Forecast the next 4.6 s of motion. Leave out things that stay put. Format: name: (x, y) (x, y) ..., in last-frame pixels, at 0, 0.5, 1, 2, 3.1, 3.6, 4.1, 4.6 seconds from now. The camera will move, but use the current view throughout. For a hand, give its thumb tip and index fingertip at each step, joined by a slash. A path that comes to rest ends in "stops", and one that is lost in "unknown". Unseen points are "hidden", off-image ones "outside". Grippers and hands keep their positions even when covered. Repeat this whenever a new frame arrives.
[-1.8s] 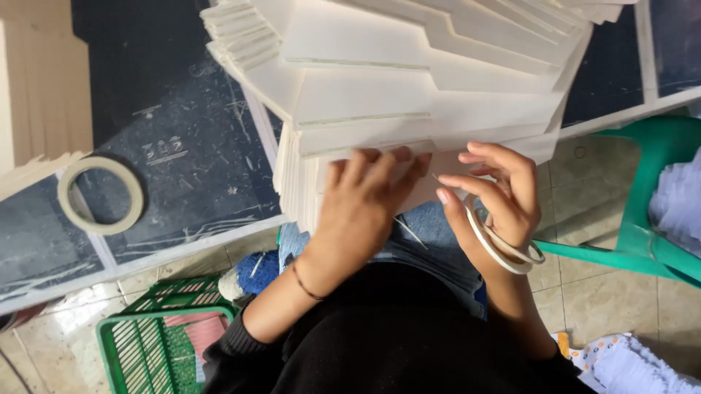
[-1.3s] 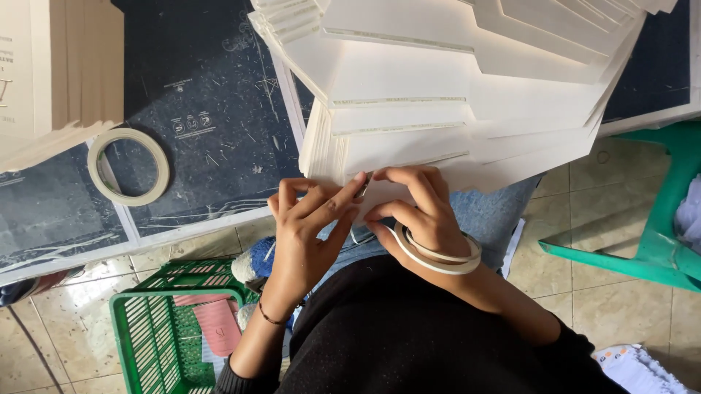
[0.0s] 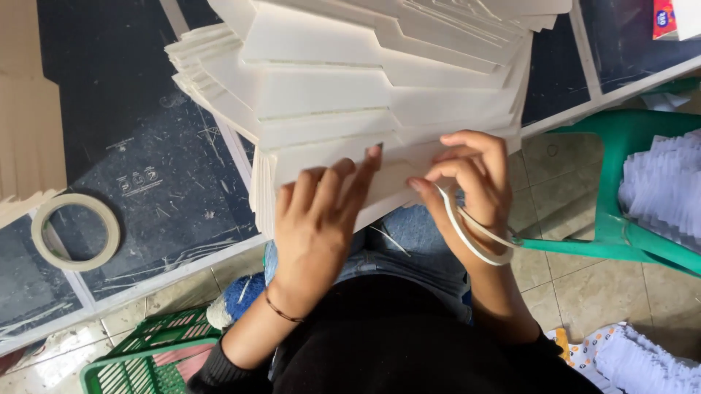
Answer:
batch of die-cut envelope sheets: (383, 93) (387, 87) (382, 98) (390, 113) (386, 94) (426, 48) (380, 60) (391, 78)
thin double-sided tape rolls: (478, 224) (468, 202) (454, 237) (492, 223) (469, 214) (483, 174) (453, 188) (440, 205)
small cutter blade: (375, 154) (370, 151) (368, 159) (304, 213) (374, 118) (238, 137) (321, 170) (365, 143)
left hand: (347, 179)/(375, 149) (344, 180)/(367, 145) (336, 191)/(362, 159) (313, 240)/(298, 202) (316, 141)/(363, 114) (315, 173)/(233, 142) (329, 192)/(310, 170) (386, 203)/(363, 139)
right hand: (412, 176)/(431, 178) (407, 158)/(409, 157) (394, 197)/(395, 190) (421, 188)/(430, 190) (408, 152)/(425, 160) (473, 92)/(502, 113) (393, 140)/(406, 128) (384, 151)/(383, 154)

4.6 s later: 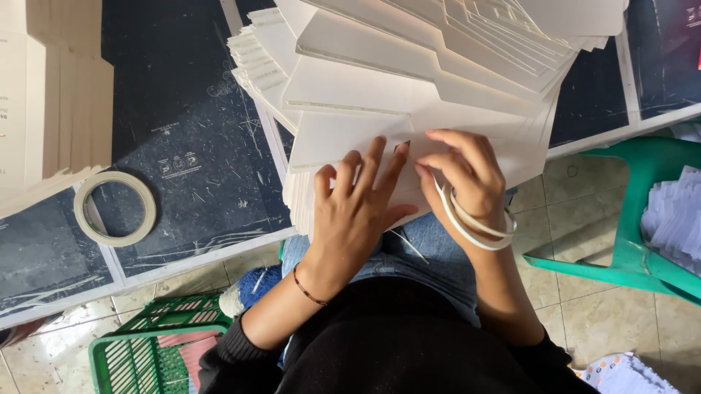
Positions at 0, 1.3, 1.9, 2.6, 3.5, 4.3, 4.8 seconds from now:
batch of die-cut envelope sheets: (438, 88) (421, 105) (434, 101) (454, 70) (445, 68) (428, 84) (418, 88)
thin double-sided tape rolls: (476, 217) (406, 250) (505, 221) (520, 221) (470, 203) (444, 230) (382, 237)
small cutter blade: (403, 149) (326, 172) (335, 177) (456, 118) (402, 180) (343, 144) (297, 150)
left hand: (416, 209)/(403, 144) (319, 205)/(321, 166) (323, 205)/(332, 171) (401, 130)/(451, 119) (381, 197)/(400, 180) (319, 176)/(343, 142) (308, 200)/(292, 144)
right hand: (424, 158)/(424, 161) (338, 215)/(342, 215) (439, 177)/(449, 182) (475, 151)/(490, 164) (421, 145)/(424, 147) (380, 185)/(381, 179) (315, 202)/(315, 198)

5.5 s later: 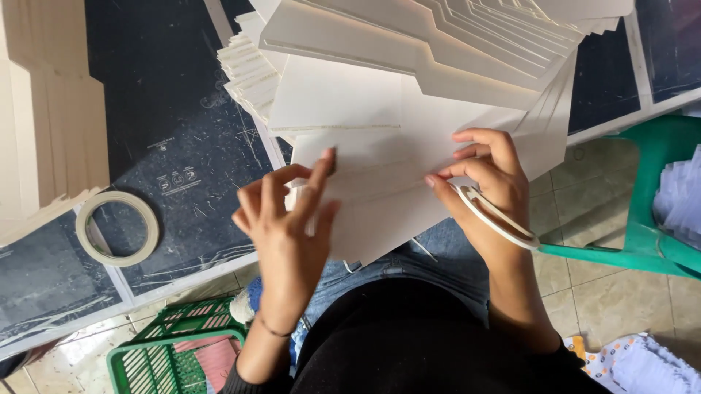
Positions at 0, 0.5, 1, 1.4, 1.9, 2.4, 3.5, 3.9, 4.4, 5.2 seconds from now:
batch of die-cut envelope sheets: (422, 98) (442, 83) (537, 24) (438, 67) (431, 86) (429, 88) (420, 107) (423, 103) (427, 108) (436, 76)
thin double-sided tape rolls: (498, 217) (537, 231) (613, 193) (478, 210) (478, 231) (471, 239) (499, 213) (487, 219) (494, 235) (523, 222)
small cutter blade: (331, 160) (432, 145) (411, 167) (407, 165) (403, 164) (323, 147) (280, 157) (344, 204) (412, 182) (396, 165)
left hand: (329, 195)/(326, 155) (391, 170)/(431, 136) (393, 196)/(410, 165) (397, 231)/(425, 210) (398, 196)/(403, 158) (318, 179)/(319, 143) (308, 203)/(271, 154) (323, 217)/(344, 198) (395, 221)/(413, 179) (346, 194)/(398, 162)
right hand: (431, 176)/(439, 180) (439, 179)/(479, 173) (585, 84)/(635, 114) (429, 155)/(437, 158) (421, 174)/(421, 174) (407, 190)/(404, 187) (426, 176)/(443, 174) (420, 180)/(440, 183) (442, 185)/(438, 186) (455, 162)/(490, 159)

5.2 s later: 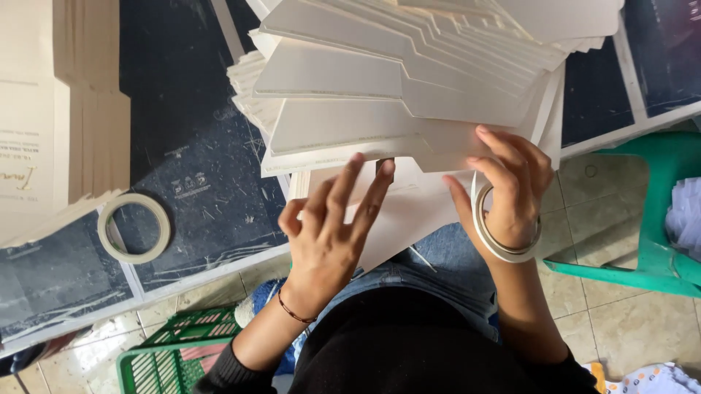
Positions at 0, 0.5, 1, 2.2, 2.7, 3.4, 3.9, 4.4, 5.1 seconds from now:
batch of die-cut envelope sheets: (422, 88) (437, 67) (484, 16) outside outside (438, 201) (477, 292) (470, 283) (410, 233)
thin double-sided tape rolls: (507, 223) (517, 208) (599, 180) outside (677, 160) outside outside outside (661, 46)
small cutter blade: (386, 169) (451, 172) (456, 38) outside outside outside hidden hidden hidden
left hand: (340, 194)/(388, 165) (372, 188)/(450, 175) (396, 81)/(454, 42) outside (164, 160)/outside (305, 383)/outside (91, 231)/outside unknown
right hand: (443, 168)/(474, 163) (446, 164)/(459, 145) (530, 136)/(578, 95) outside (659, 80)/outside (649, 215)/outside (676, 245)/outside (598, 200)/outside outside

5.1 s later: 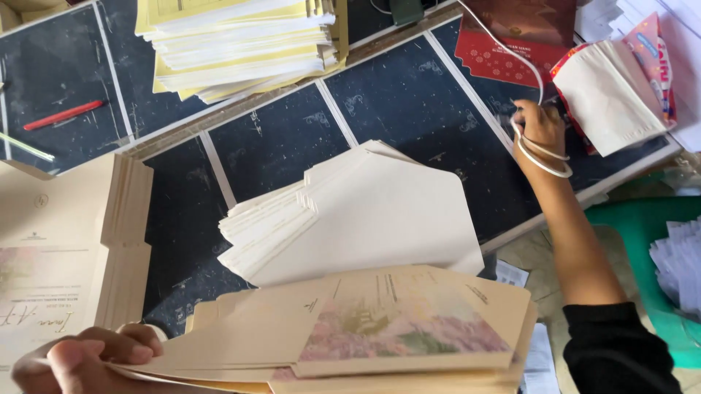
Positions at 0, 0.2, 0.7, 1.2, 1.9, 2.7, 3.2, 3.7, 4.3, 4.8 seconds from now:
batch of die-cut envelope sheets: (340, 334) (337, 327) (325, 305) (319, 268) (343, 273) (363, 275) (366, 308) (364, 275) (327, 338) (336, 289)
thin double-sided tape rolls: (543, 153) (540, 110) (673, 216) (543, 356) (550, 355) (550, 316) (551, 324) (527, 324) (540, 352) (587, 353)
small cutter blade: hidden hidden hidden (63, 280) (74, 287) (137, 323) (178, 341) (196, 343) hidden hidden
white charging cable: (515, 55) (506, 54) (526, 31) (526, 31) (526, 31) (526, 31) (526, 31) (526, 31) hidden hidden
left hand: (95, 368)/(93, 346) (54, 331)/(82, 343) (39, 304)/outside (82, 327)/(73, 251) (114, 339)/(82, 276) (264, 330)/(136, 322) (278, 350)/(173, 337) (291, 334)/(187, 351) (279, 340)/(182, 392) (266, 289)/(195, 312)
right hand: (522, 125)/(516, 101) (517, 102)/(500, 88) (600, 203)/(601, 74) (465, 301)/(541, 259) (481, 281)/(564, 245) (494, 277)/(571, 216) (511, 279)/(574, 237) (499, 276)/(575, 235) (548, 274)/(519, 245) (547, 293)/(609, 290)

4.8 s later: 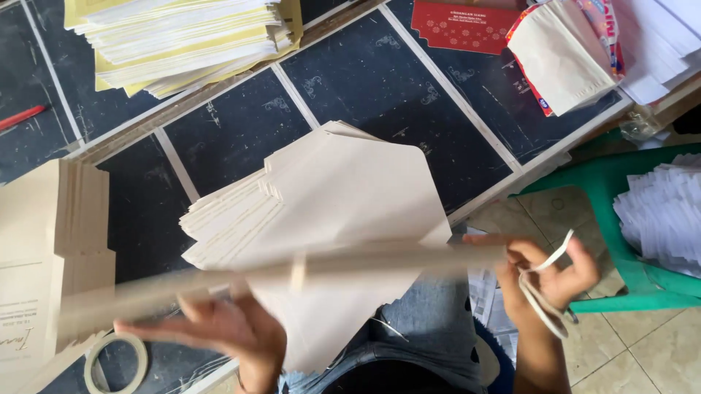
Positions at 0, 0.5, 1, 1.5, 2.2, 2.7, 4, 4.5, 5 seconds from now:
batch of die-cut envelope sheets: (301, 271) (543, 43) (454, 108) (417, 142) stops
stack of white die-cut envelope sheets: (329, 224) (329, 224) (329, 224) (329, 224) (303, 221) (278, 231) (303, 226) (300, 220) (312, 212)
thin double-sided tape rolls: (544, 304) (632, 207) (554, 198) (508, 219) (419, 262) (337, 338) (397, 278) (389, 281) (374, 283)
small cutter blade: hidden hidden hidden hidden (239, 293) (201, 302) (220, 297) (312, 260) (325, 243)
left hand: (228, 279)/(147, 309) outside (286, 196)/(185, 146) (331, 355)/(298, 336) (309, 308)/(227, 296) (245, 323)/(190, 306) (265, 323)/(210, 295) (302, 279)/(302, 256) (311, 274)/(321, 244)
right hand: (507, 252)/(560, 241) (612, 148)/outside (526, 158)/(576, 138) unknown

